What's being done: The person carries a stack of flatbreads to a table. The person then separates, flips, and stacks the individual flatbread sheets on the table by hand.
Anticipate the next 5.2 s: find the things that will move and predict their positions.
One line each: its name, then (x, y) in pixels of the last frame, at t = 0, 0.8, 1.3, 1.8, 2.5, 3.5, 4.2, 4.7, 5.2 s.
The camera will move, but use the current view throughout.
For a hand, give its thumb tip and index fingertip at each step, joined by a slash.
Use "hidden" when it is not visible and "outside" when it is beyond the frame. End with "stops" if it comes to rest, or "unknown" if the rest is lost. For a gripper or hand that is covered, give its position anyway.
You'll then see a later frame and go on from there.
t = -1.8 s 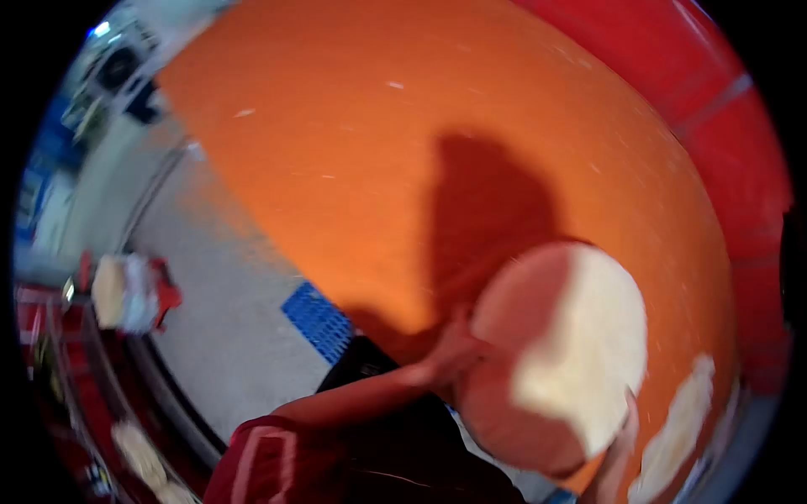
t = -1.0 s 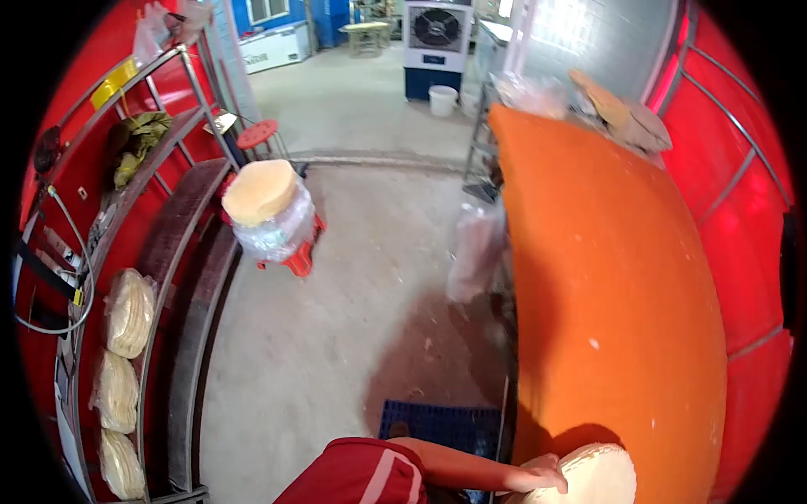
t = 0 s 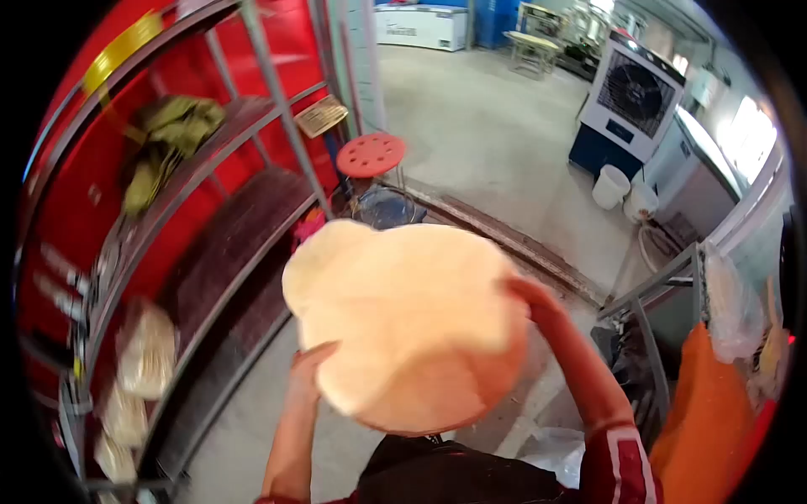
stack of round flatbreads: (414, 325) (330, 276) (333, 276) (334, 267) (334, 268) (340, 248) (334, 267) stops
left hand: (334, 347)/(338, 338) (315, 311)/(317, 320) (323, 323)/(331, 329) (321, 327)/(330, 333) (278, 298)/(284, 311) (309, 236)/(305, 238) (317, 298)/(326, 308) (332, 328)/(339, 330) (344, 319)/(352, 325)
right hand: (506, 286)/(497, 283) (321, 216)/(325, 218) (331, 215)/(333, 223) (343, 193)/(344, 214) (374, 227)/(380, 222) (380, 228)/(390, 236) (324, 219)/(317, 228) (333, 220)/(320, 211) (330, 220)/(325, 212)

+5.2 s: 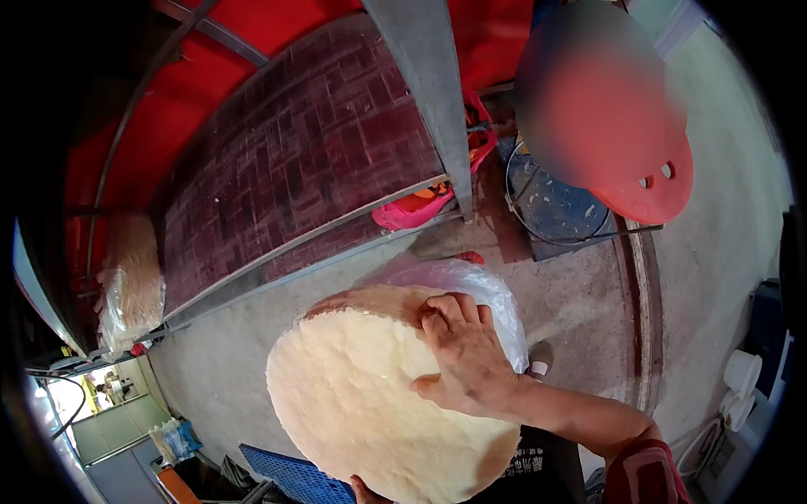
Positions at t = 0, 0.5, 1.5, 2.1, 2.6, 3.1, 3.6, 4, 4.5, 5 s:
stack of round flatbreads: (391, 398) (394, 399) (394, 394) (399, 398) (396, 416) (395, 401) stops
left hand: (361, 473)/(374, 456) (348, 474)/(368, 454) (338, 474)/(342, 457) (283, 418)/(283, 398) (378, 488)/(375, 466) outside outside outside outside (271, 376)/(271, 342)
right hand: (423, 378)/(430, 328) (438, 386)/(437, 342) (424, 358)/(424, 290) (543, 392)/(518, 373) (423, 370)/(417, 330) (606, 413)/(605, 423) (546, 481)/(554, 475) outside outside (483, 487)/(498, 452)

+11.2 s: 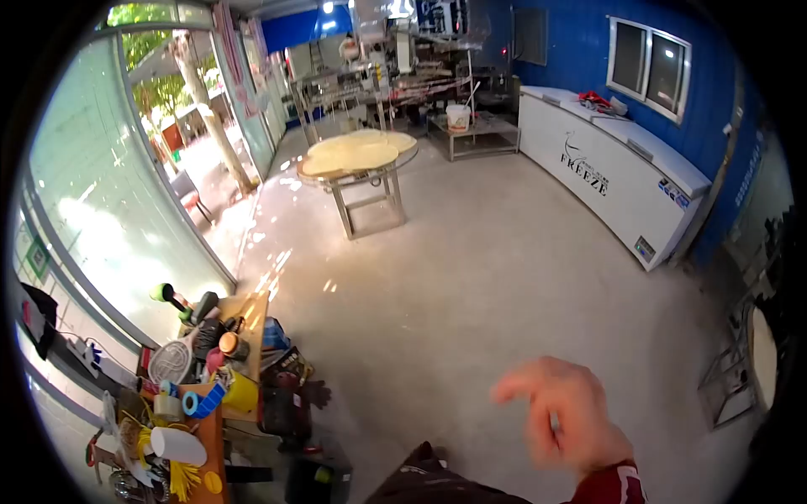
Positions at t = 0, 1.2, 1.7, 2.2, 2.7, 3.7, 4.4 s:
thin round flatbread sheet: hidden (362, 163) (362, 163) (358, 158) (353, 148) stops
left hand: outside (351, 171)/(350, 178) (352, 174)/(352, 177) (349, 164)/(350, 167) (346, 151)/(353, 153) (364, 167)/(363, 169) (365, 149)/(368, 150)
right hand: (528, 405)/(530, 408) (398, 142)/(397, 141) (377, 138)/(376, 137) (375, 140)/(372, 138) (361, 133)/(356, 134) (376, 148)/(366, 143) (389, 145)/(387, 146)

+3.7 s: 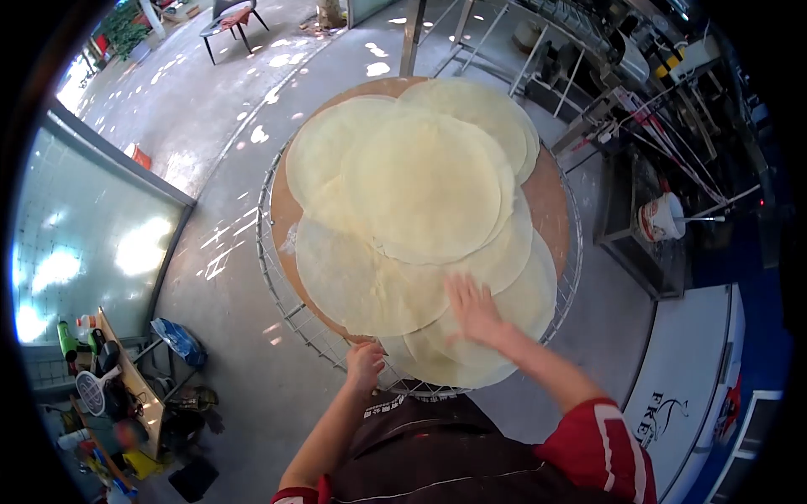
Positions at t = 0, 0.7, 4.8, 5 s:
left hand: (378, 346)/(377, 344) (398, 362)/(415, 347) unknown
right hand: (451, 330)/(449, 279) (475, 372)/(471, 366) unknown

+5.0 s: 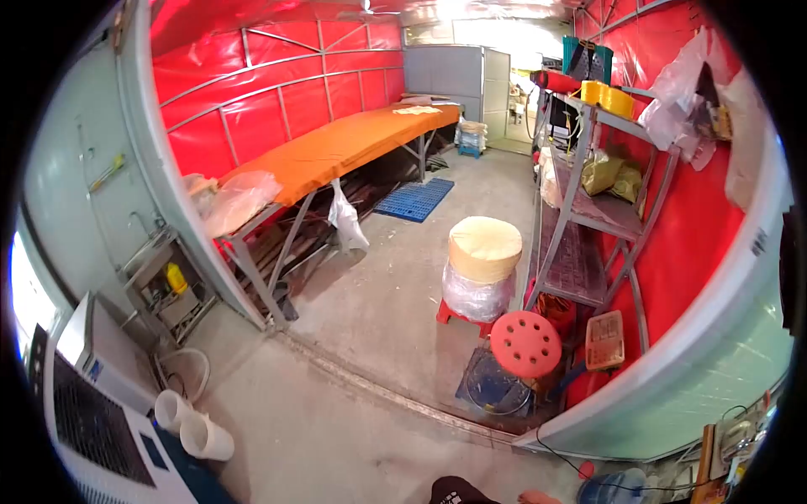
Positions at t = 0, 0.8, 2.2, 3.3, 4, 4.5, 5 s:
left hand: (277, 476)/(278, 474) (325, 315)/(321, 317) (427, 139)/(427, 141) unknown
right hand: (520, 501)/(521, 500) (435, 256)/(439, 256) (480, 171)/(483, 174) unknown

